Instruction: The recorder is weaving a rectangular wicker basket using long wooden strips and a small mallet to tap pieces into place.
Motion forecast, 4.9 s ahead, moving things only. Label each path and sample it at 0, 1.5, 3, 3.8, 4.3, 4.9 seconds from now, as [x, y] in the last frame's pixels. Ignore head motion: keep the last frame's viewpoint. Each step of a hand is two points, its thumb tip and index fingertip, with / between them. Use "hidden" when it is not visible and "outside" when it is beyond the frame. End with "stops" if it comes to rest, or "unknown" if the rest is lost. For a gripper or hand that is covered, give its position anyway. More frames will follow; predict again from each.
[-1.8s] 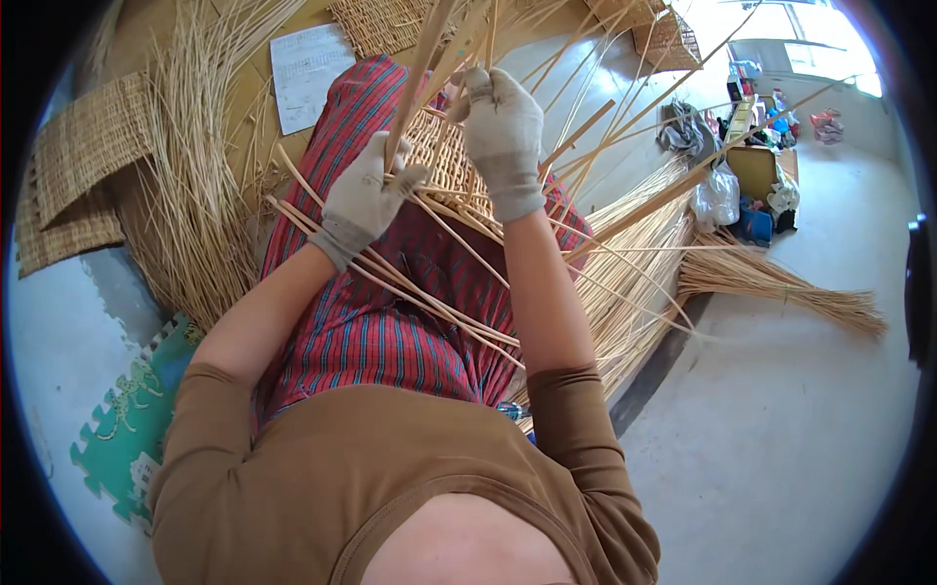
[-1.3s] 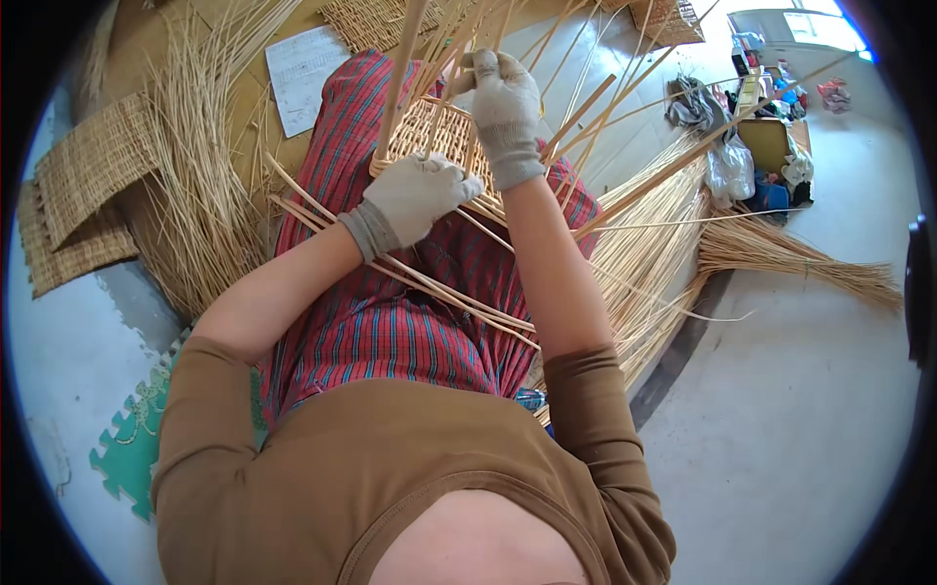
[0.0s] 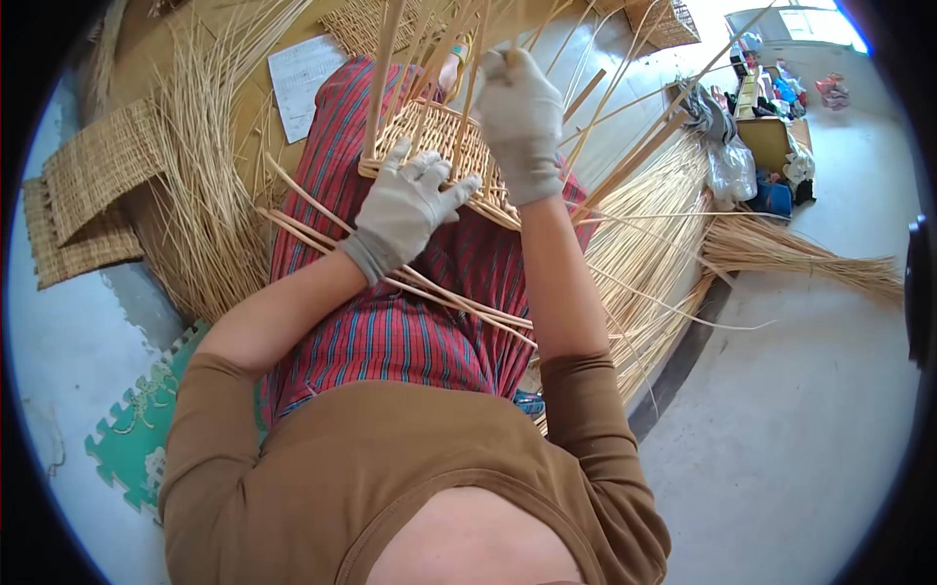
unfinished wicker basket with upright stakes: [442, 154] [480, 169] [449, 155] [420, 129] [428, 128] [436, 135]
left hand: [448, 205]/[476, 180] [473, 196]/[479, 189] [514, 222]/[519, 211] [486, 172]/[519, 151] [525, 170]/[525, 158] [546, 170]/[537, 162]
right hand: [492, 62]/[495, 75] [607, 201]/[611, 191] [600, 239]/[595, 234] [543, 139]/[594, 85] [545, 183]/[555, 173] [558, 192]/[555, 186]

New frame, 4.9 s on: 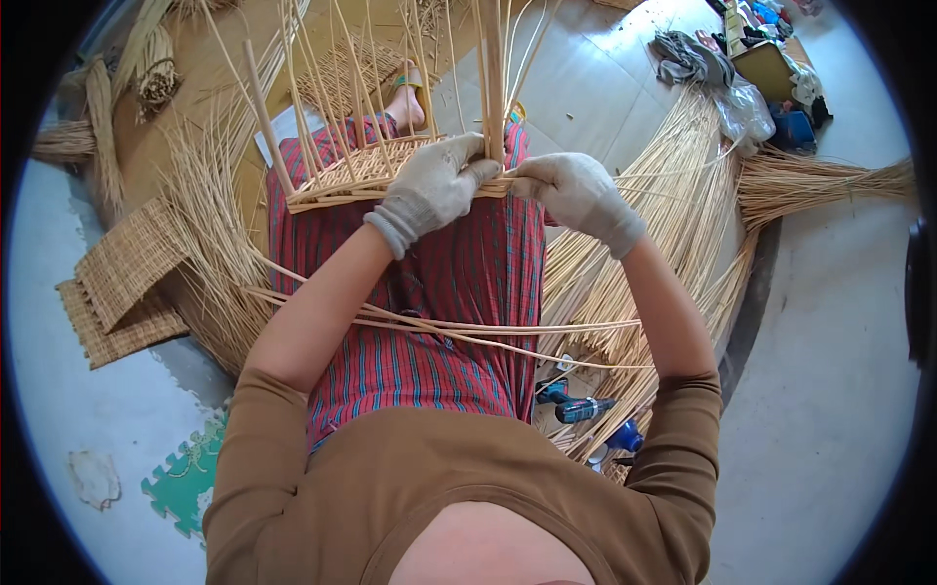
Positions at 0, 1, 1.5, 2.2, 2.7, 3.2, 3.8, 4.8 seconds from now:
unfinished wicker basket with upright stakes: [384, 173] [372, 186] [455, 191] [453, 192] [453, 191] [451, 193] [445, 187] [418, 188]
left hand: [498, 170]/[493, 165] [459, 200]/[454, 183] [420, 235]/[424, 222] [391, 237]/[390, 219] [402, 210]/[397, 201] [403, 205]/[397, 196] [406, 205]/[400, 195] [416, 201]/[377, 202]
right hand: [522, 189]/[522, 184] [516, 189]/[546, 146] [544, 242]/[551, 239] [544, 241]/[543, 228] [516, 235]/[519, 220] [439, 255]/[447, 217] [466, 177]/[481, 119] [397, 155]/[392, 130]

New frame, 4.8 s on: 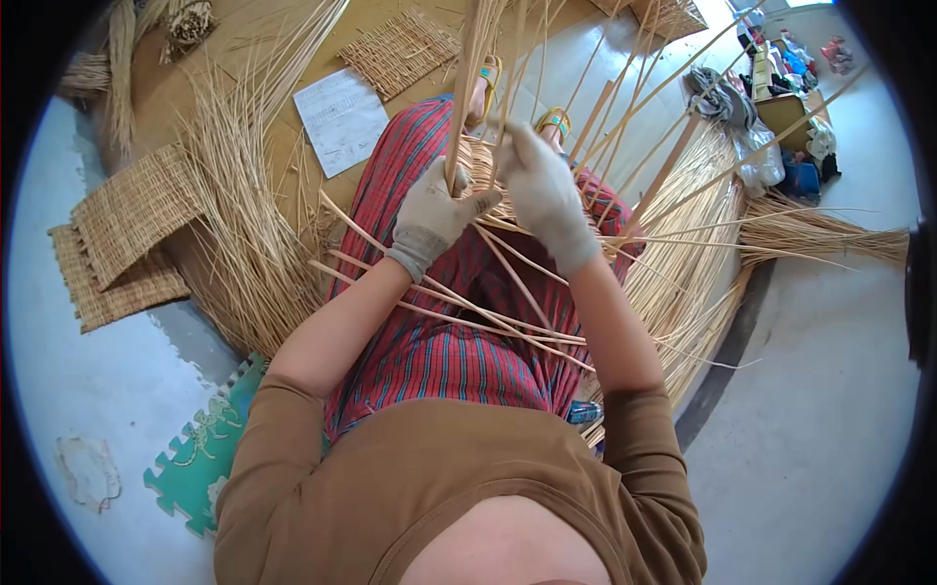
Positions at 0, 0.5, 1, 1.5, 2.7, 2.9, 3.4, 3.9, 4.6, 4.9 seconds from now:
unfinished wicker basket with upright stakes: [501, 187] [520, 192] [520, 194] [528, 197] [523, 195] [524, 191] [518, 186] [510, 188] [514, 187] [516, 191]
left hand: [498, 199]/[454, 192] [487, 189]/[455, 192] [487, 184]/[455, 179] [492, 207]/[522, 168] [479, 209]/[505, 199] [484, 208]/[505, 200] [487, 208]/[498, 202] [493, 227]/[516, 199] [517, 227]/[542, 210] [518, 237]/[540, 213]
right hand: [503, 153]/[501, 128] [577, 183]/[591, 184] [508, 98]/[507, 93] [469, 80]/[484, 75] [603, 253]/[636, 226] [577, 252]/[613, 217] [584, 203]/[615, 161] [531, 93]/[521, 91] [592, 257]/[562, 264] [602, 287]/[587, 280]

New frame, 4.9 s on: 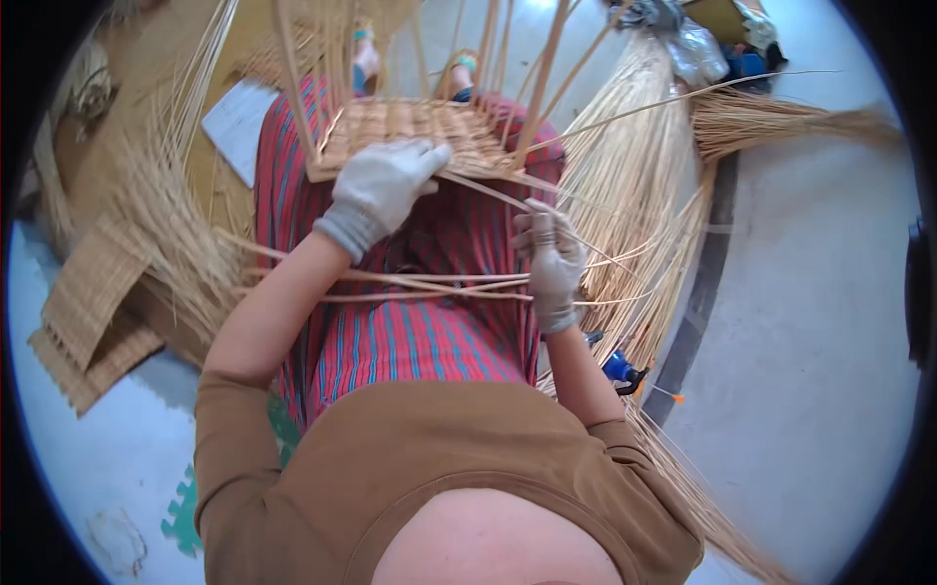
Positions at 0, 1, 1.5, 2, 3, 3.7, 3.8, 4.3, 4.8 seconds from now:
long thin wicker strip: [425, 278] [509, 203] [541, 228] [511, 289] [609, 147] [628, 73] [626, 110] [616, 112] [587, 223]
left hand: [429, 183]/[445, 152] [436, 180]/[437, 149] [425, 227]/[430, 150] [388, 190]/[429, 147] [420, 177]/[438, 154] [417, 167]/[435, 153] [420, 164]/[435, 150] [439, 166]/[468, 133] [436, 151]/[470, 122]
right hand: [537, 210]/[520, 207] [498, 224]/[474, 221] [519, 185]/[479, 211] [479, 285]/[463, 266] [608, 143]/[612, 135] [588, 92]/[660, 36] [595, 85]/[681, 50] [426, 8]/[434, 18] [527, 176]/[548, 153]

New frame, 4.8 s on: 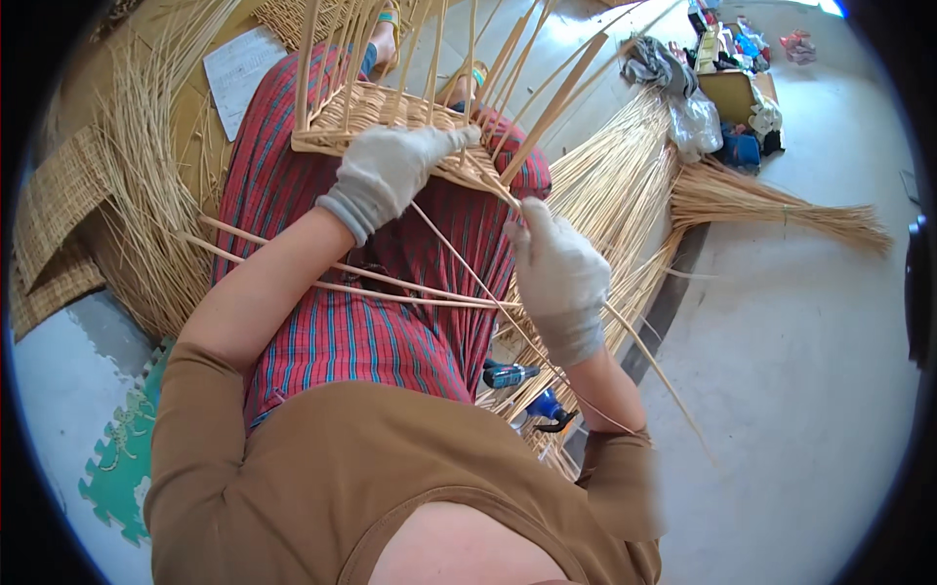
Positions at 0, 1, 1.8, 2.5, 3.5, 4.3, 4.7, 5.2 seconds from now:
unfinished wicker basket with upright stakes: [398, 129] [394, 130] [373, 117] [394, 104] [400, 108] [416, 177] [420, 137] [402, 138]
long thin wicker strip: [564, 263] [605, 237] [640, 205] [615, 166] hidden hidden hidden hidden
left hand: [430, 154]/[473, 135] [450, 156]/[473, 120] [439, 142]/[460, 125] [482, 146]/[476, 138] [463, 161]/[472, 141] [387, 283]/[377, 256] [340, 150]/[343, 131] [354, 147]/[354, 136]
right hand: [515, 204]/[542, 186] [546, 132]/[559, 98] [465, 160]/[502, 136] [496, 163]/[498, 168] [473, 126]/[514, 32] [492, 209]/[510, 184] [464, 192]/[481, 181] [384, 33]/[414, 8]

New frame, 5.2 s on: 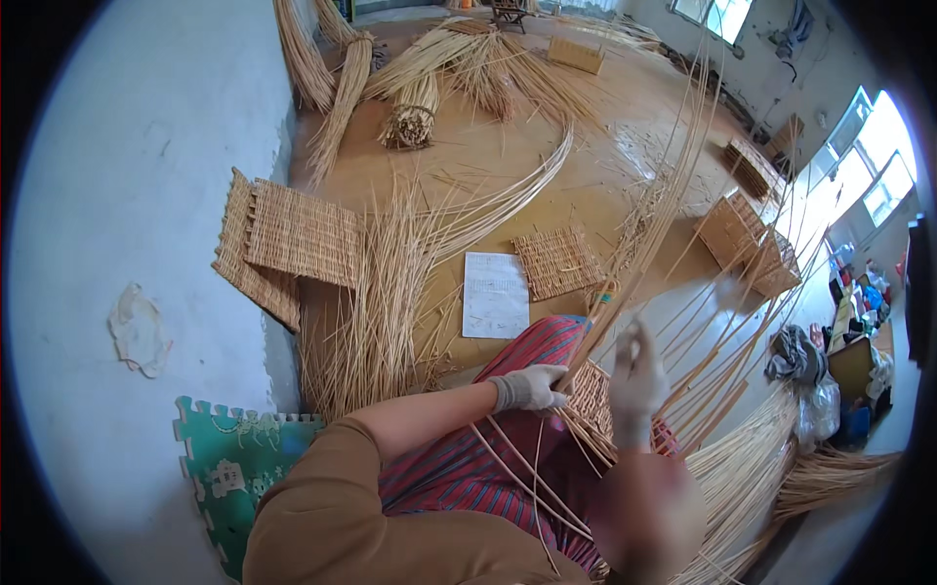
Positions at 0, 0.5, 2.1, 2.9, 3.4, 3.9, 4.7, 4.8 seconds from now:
unfinished wicker basket with upright stakes: [597, 409] [612, 421] [609, 418] [615, 418] [603, 419] [602, 417] [602, 414] [596, 410]
left hand: [565, 402]/[567, 394] [566, 401]/[575, 390] [560, 396]/[559, 388] [573, 395]/[553, 391] [579, 396]/[550, 392] [578, 392]/[550, 392] stops
right hand: [622, 342]/[642, 327] [658, 247]/[657, 243] [703, 342]/[730, 321] [583, 382]/[596, 358] [648, 424]/[674, 426] [648, 407]/[673, 419] [648, 407]/[674, 393] [620, 430]/[651, 412]

